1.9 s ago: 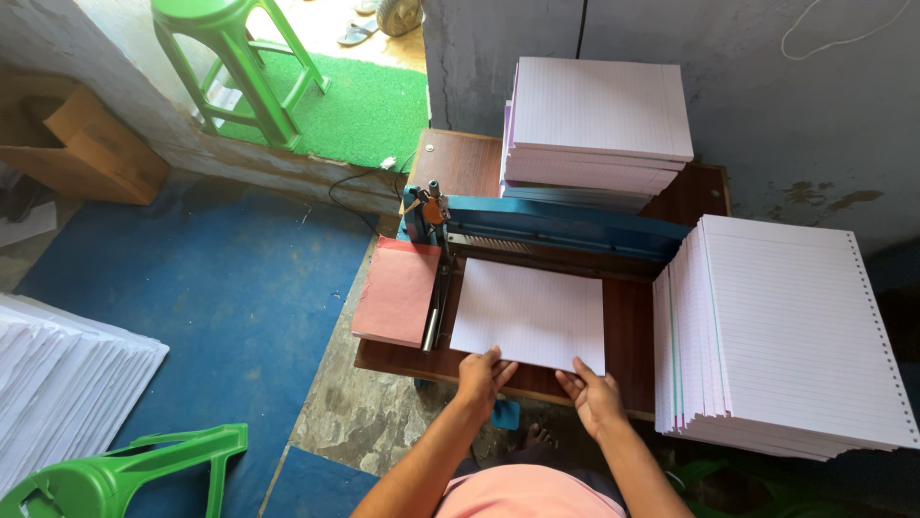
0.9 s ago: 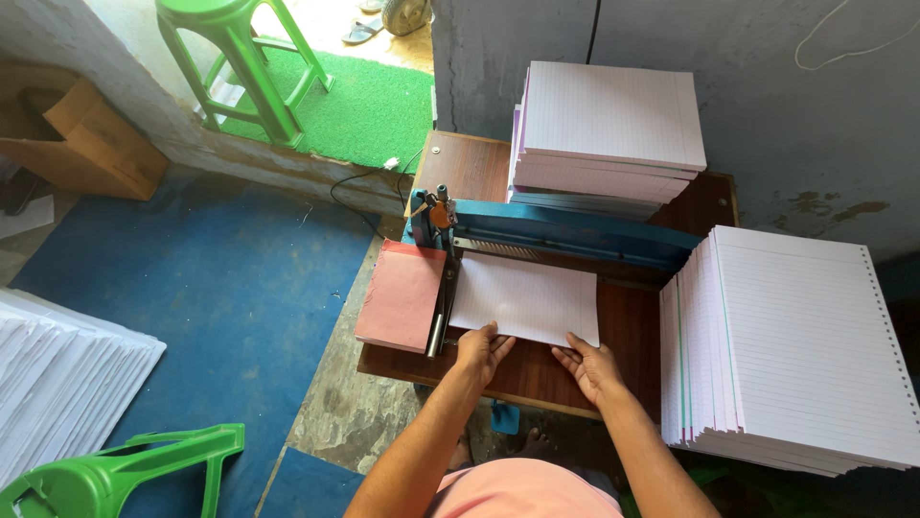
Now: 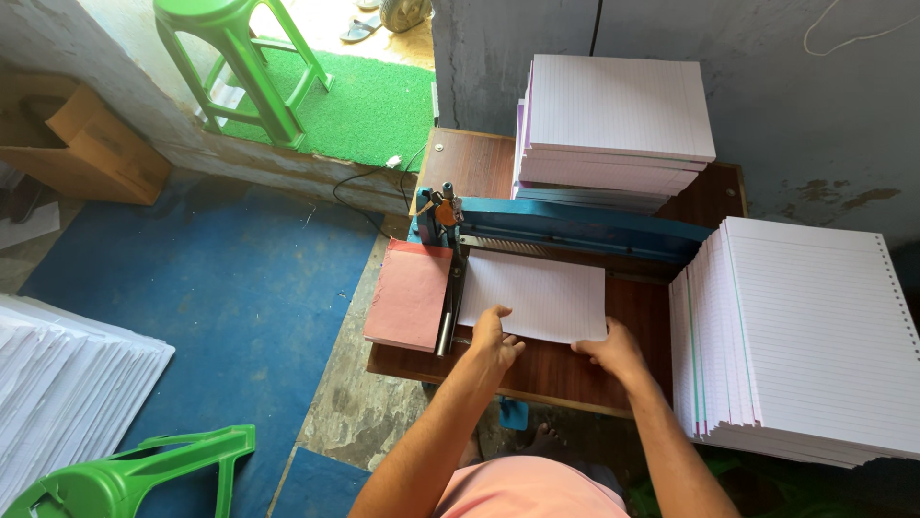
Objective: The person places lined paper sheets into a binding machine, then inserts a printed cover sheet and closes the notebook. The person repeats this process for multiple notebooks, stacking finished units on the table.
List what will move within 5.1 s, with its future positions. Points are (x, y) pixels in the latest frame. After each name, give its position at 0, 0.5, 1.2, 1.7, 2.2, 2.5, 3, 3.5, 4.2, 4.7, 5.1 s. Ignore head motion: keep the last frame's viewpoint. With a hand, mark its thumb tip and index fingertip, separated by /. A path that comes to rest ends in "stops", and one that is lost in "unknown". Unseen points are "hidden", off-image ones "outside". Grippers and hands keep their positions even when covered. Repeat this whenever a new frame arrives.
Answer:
bunch of lined paper sheets: (533, 296) (533, 297) (533, 297) (533, 296) (531, 297) (531, 298) (534, 290) (543, 289) (583, 241) (782, 288) (827, 328)
left hand: (507, 306)/(495, 321) (503, 317)/(495, 327) (501, 318)/(497, 330) (502, 317)/(495, 328) (495, 320)/(499, 322) (511, 338)/(508, 337) (540, 319)/(548, 292) (541, 305)/(552, 290) (523, 209)/(531, 203) (690, 239)/(684, 233) (734, 277)/(721, 275)
right hand: (569, 343)/(590, 322) (579, 346)/(592, 310) (577, 343)/(590, 310) (574, 344)/(591, 307) (591, 330)/(588, 332) (592, 333)/(589, 332) (597, 312)/(597, 314) (641, 297)/(609, 305) (632, 296)/(636, 283) (861, 327)/(872, 304) (904, 367)/(915, 345)

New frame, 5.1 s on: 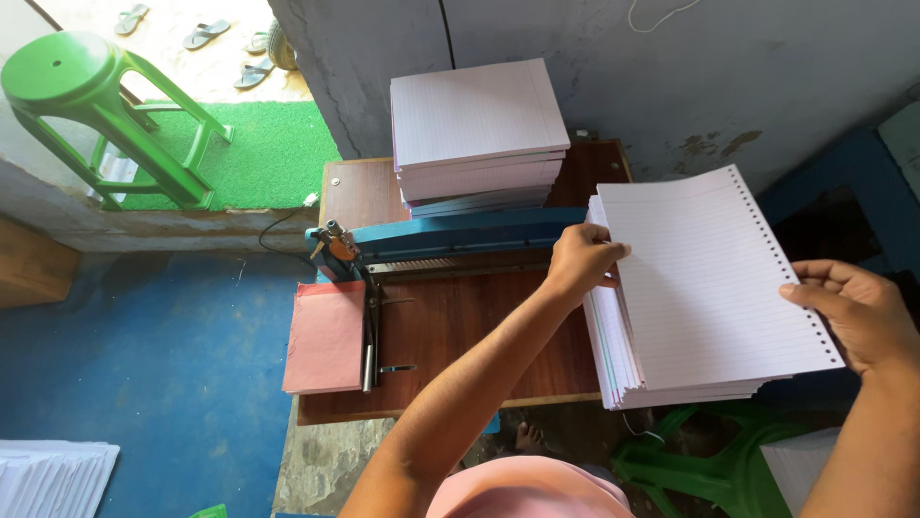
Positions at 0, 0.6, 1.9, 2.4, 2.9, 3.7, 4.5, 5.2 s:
left hand: (625, 248)/(617, 247) (620, 250)/(602, 228) (541, 202)/(507, 193) (499, 193)/(471, 187) (502, 194)/(484, 192) (510, 191)/(508, 193) (454, 134)/(464, 142) (449, 150)/(461, 157)
right hand: (786, 293)/(792, 270) (773, 300)/(785, 282) (595, 172)/(597, 150) (530, 153)/(531, 142) (535, 146)/(532, 145) (538, 143)/(535, 146) (535, 147)/(536, 146) (510, 142)/(503, 173)

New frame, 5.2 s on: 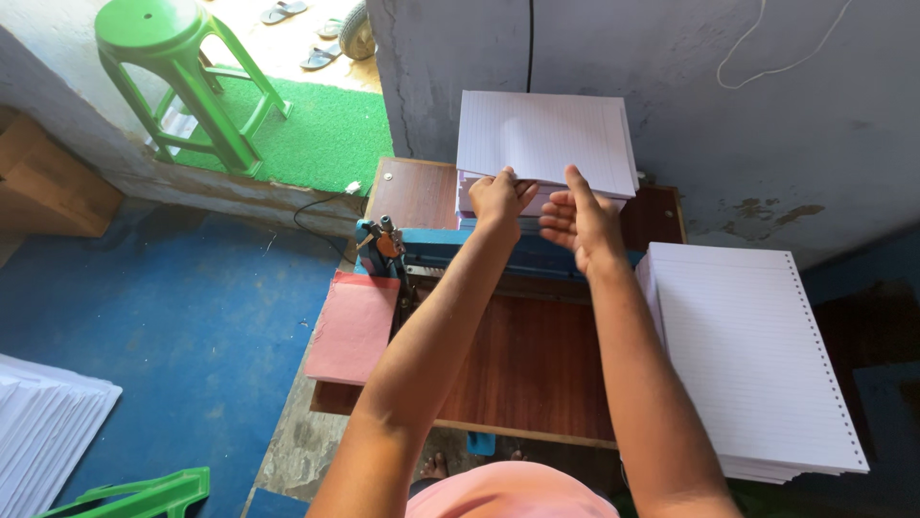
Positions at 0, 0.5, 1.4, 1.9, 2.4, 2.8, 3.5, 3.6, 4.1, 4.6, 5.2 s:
bunch of lined paper sheets: (545, 140) (524, 199) (503, 341) (502, 323) (488, 321) stops
left hand: (507, 166)/(516, 176) (478, 246)/(488, 253) (467, 375)/(479, 383) (470, 345)/(482, 351) (457, 341)/(467, 346) (462, 347)/(460, 356) (459, 349)/(462, 358) (458, 347)/(462, 357) (460, 342)/(462, 357) (457, 344)/(459, 356) (447, 347)/(452, 350)
right hand: (573, 172)/(557, 199) (567, 250)/(561, 247) (539, 374)/(536, 376) (573, 353)/(575, 348) (555, 353)/(555, 343) (556, 353)/(558, 344) (554, 350)/(555, 340) (553, 349)/(554, 339) (552, 348)/(557, 341) (551, 346)/(553, 342) (547, 358)/(545, 358)

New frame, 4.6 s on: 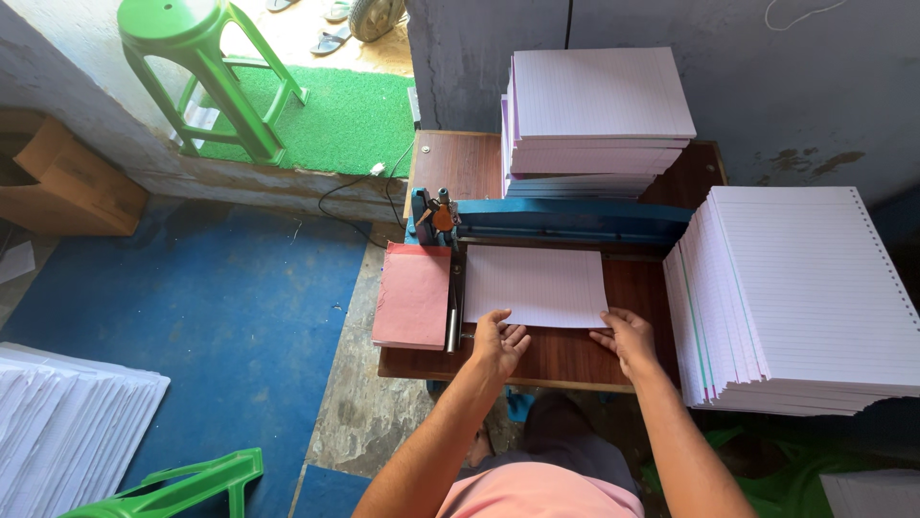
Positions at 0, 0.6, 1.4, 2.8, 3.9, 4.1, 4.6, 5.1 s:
bunch of lined paper sheets: (535, 286) (534, 290) (540, 290) (670, 223) (798, 287) (793, 287) stops
left hand: (506, 310)/(505, 323) (496, 313)/(498, 318) (550, 328)/(556, 293) (598, 187)/(600, 186) (724, 232)/(704, 229) (717, 236)/(693, 220) (741, 251)/(684, 220) (766, 261)/(680, 221)
right hand: (600, 305)/(599, 303) (596, 317)/(593, 318) (605, 321)/(600, 322) (756, 278)/(753, 279) (875, 334)/(878, 326) (867, 338)/(879, 331) (863, 311)/(892, 300) (881, 287)/(860, 293)

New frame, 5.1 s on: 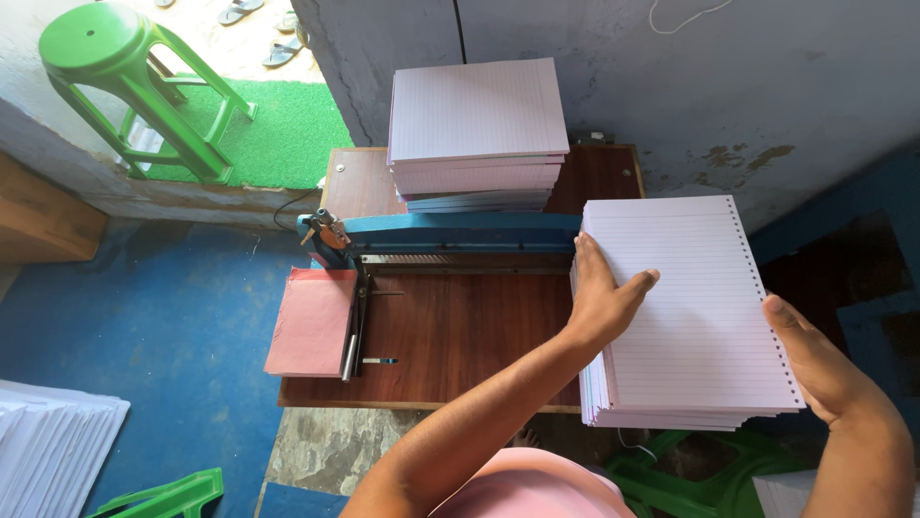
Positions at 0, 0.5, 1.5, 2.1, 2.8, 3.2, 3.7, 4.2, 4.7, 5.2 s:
bunch of lined paper sheets: (477, 109) (477, 109) (480, 110) (481, 108) (482, 104) (481, 107) (476, 106) (467, 145) (461, 203) (462, 301)
left hand: (656, 275)/(582, 233) (640, 268)/(588, 229) (474, 181)/(464, 138) (462, 178)/(462, 142) (485, 150)/(493, 156) (456, 132)/(467, 139) (454, 137)/(464, 143) (438, 184)/(450, 192) (428, 255)/(435, 258) (436, 343)/(447, 350)
right hand: (763, 299)/(763, 299) (764, 279)/(788, 273) (544, 156)/(546, 146) (546, 150)/(547, 148) (548, 146)/(551, 142) (547, 151)/(550, 148) (499, 134)/(520, 155) (540, 185)/(532, 188) (525, 260)/(529, 262) (522, 346)/(526, 348)

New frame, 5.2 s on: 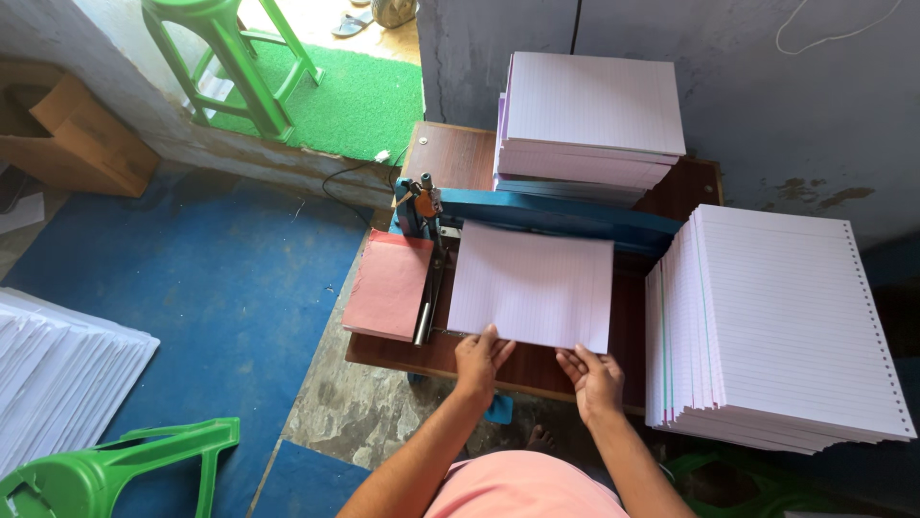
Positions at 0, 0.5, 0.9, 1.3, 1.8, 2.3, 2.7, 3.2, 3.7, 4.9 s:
bunch of lined paper sheets: (532, 286) (531, 298) (521, 290) (515, 288) stops
left hand: (491, 326)/(500, 334) (496, 323)/(504, 329) (489, 308)/(497, 314) (482, 305)/(489, 311) (488, 303)/(484, 315) (483, 312)/(481, 322) (482, 313)/(483, 320) (482, 316)/(483, 319) (481, 314)/(482, 319) (520, 321)/(529, 302)
right hand: (578, 342)/(580, 344) (577, 343)/(581, 349) (565, 326)/(571, 331) (556, 326)/(562, 329) (578, 325)/(584, 319) (563, 339)/(581, 320) (564, 339)/(579, 320) (562, 338)/(584, 317) (575, 321)/(580, 317) (572, 323)/(566, 323)

